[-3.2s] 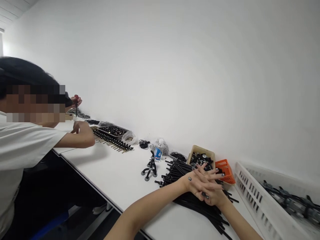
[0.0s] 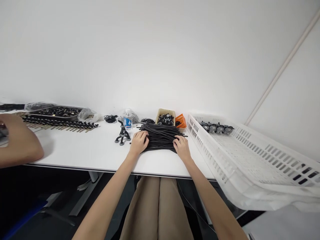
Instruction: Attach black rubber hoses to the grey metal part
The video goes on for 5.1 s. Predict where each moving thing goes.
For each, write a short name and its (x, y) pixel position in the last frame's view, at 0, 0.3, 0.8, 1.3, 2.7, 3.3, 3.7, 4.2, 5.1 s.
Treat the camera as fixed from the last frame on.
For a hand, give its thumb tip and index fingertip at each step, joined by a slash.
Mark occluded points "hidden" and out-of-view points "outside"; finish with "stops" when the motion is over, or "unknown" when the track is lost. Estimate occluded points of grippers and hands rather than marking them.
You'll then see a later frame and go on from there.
left hand: (146, 136)/(149, 135) (151, 145)/(153, 144) (151, 147)/(151, 146) (153, 147)/(153, 144) (147, 138)/(150, 137) (154, 139)/(157, 139) (155, 141)/(157, 140) (155, 140)/(157, 137) (155, 139)/(155, 133)
right hand: (175, 142)/(173, 142) (178, 147)/(174, 143) (177, 146)/(176, 139) (174, 145)/(172, 139) (175, 141)/(173, 139) (173, 142)/(172, 136) (172, 143)/(171, 142) (171, 143)/(170, 138) (173, 142)/(172, 138)

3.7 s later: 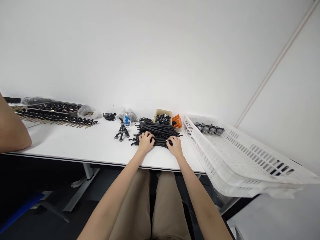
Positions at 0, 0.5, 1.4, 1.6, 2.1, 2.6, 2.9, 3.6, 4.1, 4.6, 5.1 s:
left hand: (153, 138)/(154, 138) (153, 138)/(154, 135) (152, 136)/(153, 131) (152, 137)/(154, 134) (151, 136)/(151, 132) (153, 137)/(151, 133) (152, 136)/(152, 134) (151, 136)/(152, 130) (153, 137)/(152, 130) (153, 137)/(154, 133) (153, 136)/(151, 135)
right hand: (168, 141)/(167, 140) (167, 141)/(166, 137) (169, 140)/(169, 137) (169, 140)/(168, 137) (169, 140)/(168, 137) (169, 140)/(168, 137) (170, 139)/(168, 137) (170, 139)/(170, 135) (169, 140)/(168, 135) (168, 140)/(168, 134) (167, 141)/(165, 137)

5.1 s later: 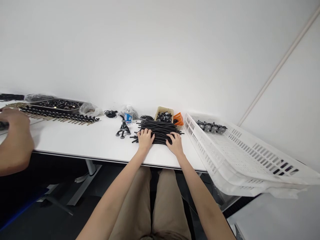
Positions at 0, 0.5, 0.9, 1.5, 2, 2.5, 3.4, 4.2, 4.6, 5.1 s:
left hand: (154, 134)/(152, 133) (155, 134)/(154, 130) (156, 133)/(157, 125) (155, 132)/(157, 129) (155, 132)/(153, 126) (154, 131)/(150, 125) (145, 128)/(139, 124) (142, 128)/(141, 123) (114, 127)/(114, 125) (110, 129)/(107, 131)
right hand: (168, 139)/(166, 135) (168, 138)/(167, 135) (163, 135)/(164, 127) (163, 134)/(164, 129) (162, 134)/(165, 127) (162, 134)/(166, 127) (166, 132)/(170, 128) (169, 133)/(170, 128) (167, 119)/(165, 118) (160, 121)/(161, 120)

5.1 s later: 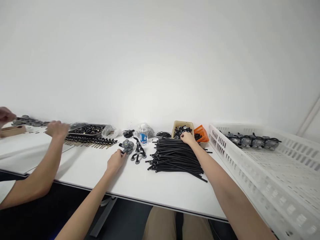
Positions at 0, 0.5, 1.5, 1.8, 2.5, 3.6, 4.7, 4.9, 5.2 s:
grey metal part: (127, 146) (121, 166) (189, 174) stops
small black fitting with metal ring: hidden (182, 135) (191, 159) (195, 167) (196, 168) stops
left hand: (126, 152)/(123, 154) (118, 159)/(115, 166) (196, 186)/(187, 159) (196, 185)/(188, 164) (196, 183)/(189, 165) (196, 184)/(190, 167) stops
right hand: (179, 138)/(180, 136) (180, 136)/(182, 134) (195, 158)/(196, 150) (196, 166)/(197, 161) (195, 169)/(193, 165) (191, 171)/(192, 167) (195, 173)/(195, 167) (193, 173)/(196, 169) (198, 171)/(195, 165)

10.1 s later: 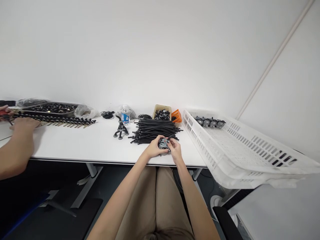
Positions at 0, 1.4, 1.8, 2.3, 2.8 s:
grey metal part: (163, 144) (163, 142) (163, 146) (163, 148) (151, 140)
left hand: (168, 150)/(166, 139) (167, 146)/(163, 137) (162, 138)/(163, 136) (167, 148)/(166, 142) (142, 132)/(148, 133)
right hand: (167, 141)/(166, 139) (173, 139)/(171, 133) (171, 140)/(168, 138) (171, 140)/(168, 141) (162, 135)/(160, 133)

